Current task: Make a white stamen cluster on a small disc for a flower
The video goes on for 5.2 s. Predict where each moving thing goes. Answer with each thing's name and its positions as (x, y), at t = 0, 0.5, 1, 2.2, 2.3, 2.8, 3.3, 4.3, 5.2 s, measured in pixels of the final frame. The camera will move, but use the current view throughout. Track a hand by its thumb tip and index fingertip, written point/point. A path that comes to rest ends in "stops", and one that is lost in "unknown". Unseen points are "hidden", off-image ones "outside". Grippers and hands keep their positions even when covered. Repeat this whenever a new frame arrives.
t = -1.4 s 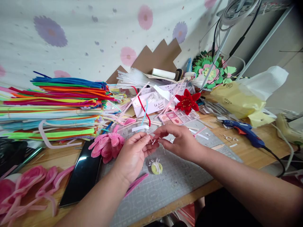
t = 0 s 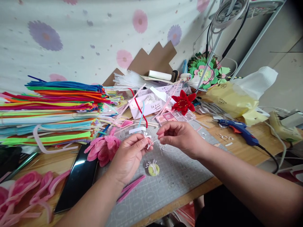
white stamen bunch: (148, 140) (151, 146) (154, 145) (154, 150) (155, 150) (156, 152) (154, 144) (146, 135) (145, 135)
left hand: (150, 139)/(148, 142) (153, 142)/(150, 146) (156, 144)/(154, 147) (157, 147)/(159, 150) (157, 147)/(159, 153) (159, 147)/(159, 151) (155, 146)/(154, 151) (149, 139)/(148, 142) (149, 137)/(148, 141)
right hand: (159, 142)/(160, 136) (156, 144)/(155, 144) (155, 149)/(156, 139) (159, 145)/(155, 144) (158, 145)/(153, 144) (158, 147)/(155, 150) (158, 137)/(155, 135) (162, 142)/(157, 144) (159, 140)/(157, 142)

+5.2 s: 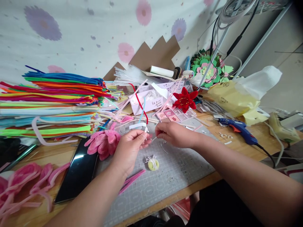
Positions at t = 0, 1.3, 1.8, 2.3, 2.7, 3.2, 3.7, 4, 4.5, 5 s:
white stamen bunch: (146, 131) (153, 142) (143, 134) (150, 136) (146, 132) (153, 139) (154, 144) stops
left hand: (150, 133)/(149, 136) (155, 141)/(155, 143) (146, 130)/(143, 130) (154, 135)/(151, 138) (150, 133)/(148, 135) (157, 139)/(154, 140) (157, 144)/(158, 144) (156, 142)/(157, 143) (157, 143)/(155, 142) (158, 141)/(154, 143)
right hand: (159, 136)/(158, 138) (156, 136)/(155, 134) (145, 142)/(146, 140) (157, 133)/(158, 137) (160, 136)/(161, 139) (158, 134)/(157, 138) (156, 144)/(153, 145) (158, 138)/(155, 144) (155, 141)/(154, 144) (156, 139)/(153, 145)

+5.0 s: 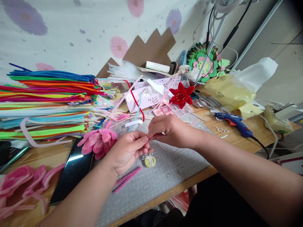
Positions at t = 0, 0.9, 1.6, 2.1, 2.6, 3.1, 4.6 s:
white stamen bunch: (148, 139) (144, 127) (143, 127) (144, 127) (143, 127) (145, 133) (155, 143)
small yellow disc with stamens: (150, 161) (150, 161) (150, 161) (150, 161) (150, 161) (150, 161) (152, 139)
left hand: (153, 138)/(149, 141) (145, 130)/(142, 133) (144, 129)/(141, 133) (144, 130)/(143, 134) (146, 131)/(143, 131) (148, 134)/(146, 136) (155, 146)/(155, 148)
right hand: (151, 137)/(148, 142) (162, 136)/(161, 139) (194, 128)/(192, 131) (183, 140)/(181, 144) (144, 130)/(150, 132) (142, 128)/(148, 130) (157, 148)/(155, 143)

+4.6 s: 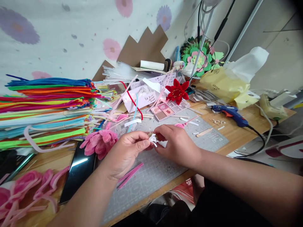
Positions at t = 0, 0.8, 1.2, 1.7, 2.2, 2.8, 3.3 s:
small yellow disc with stamens: (151, 136) (147, 133) (150, 134) (150, 135) (150, 137) (152, 143) (152, 145)
left hand: (153, 141)/(153, 143) (149, 140)/(154, 144) (150, 138)/(152, 139) (149, 138)/(147, 133) stops
right hand: (156, 144)/(154, 139) (151, 143)/(150, 141) (149, 139)/(152, 140) (154, 139)/(155, 139) (155, 140)/(154, 141) (153, 142)/(153, 140) (147, 143)/(151, 138)

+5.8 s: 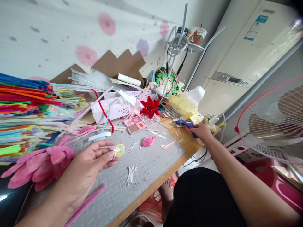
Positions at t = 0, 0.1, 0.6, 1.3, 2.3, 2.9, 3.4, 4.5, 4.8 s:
small yellow disc with stamens: (119, 150) (119, 150) (121, 153) (124, 155) (122, 153) (121, 153) (121, 153) (118, 150) (118, 150)
blue hot glue gun: (190, 124) (192, 122) (155, 149) (150, 156) (152, 154) (148, 161) (146, 164) (188, 125) (185, 128)

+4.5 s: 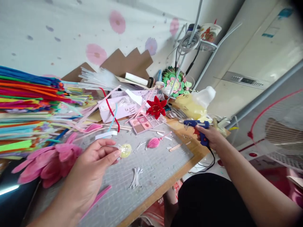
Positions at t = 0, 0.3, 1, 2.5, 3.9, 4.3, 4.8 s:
white stamen bunch: (136, 177) (136, 177) (136, 177) (133, 178) (129, 157) (130, 155) (127, 152)
small yellow disc with stamens: (125, 150) (126, 150) (127, 152) (126, 153) (131, 160) (132, 159) (128, 156)
blue hot glue gun: (199, 127) (197, 130) (190, 136) stops
left hand: (123, 149)/(115, 143) (123, 149)/(115, 143) (124, 150)/(118, 145) (125, 152)/(118, 147) (131, 155)/(123, 151) (128, 156)/(124, 151) (126, 153)/(120, 150)

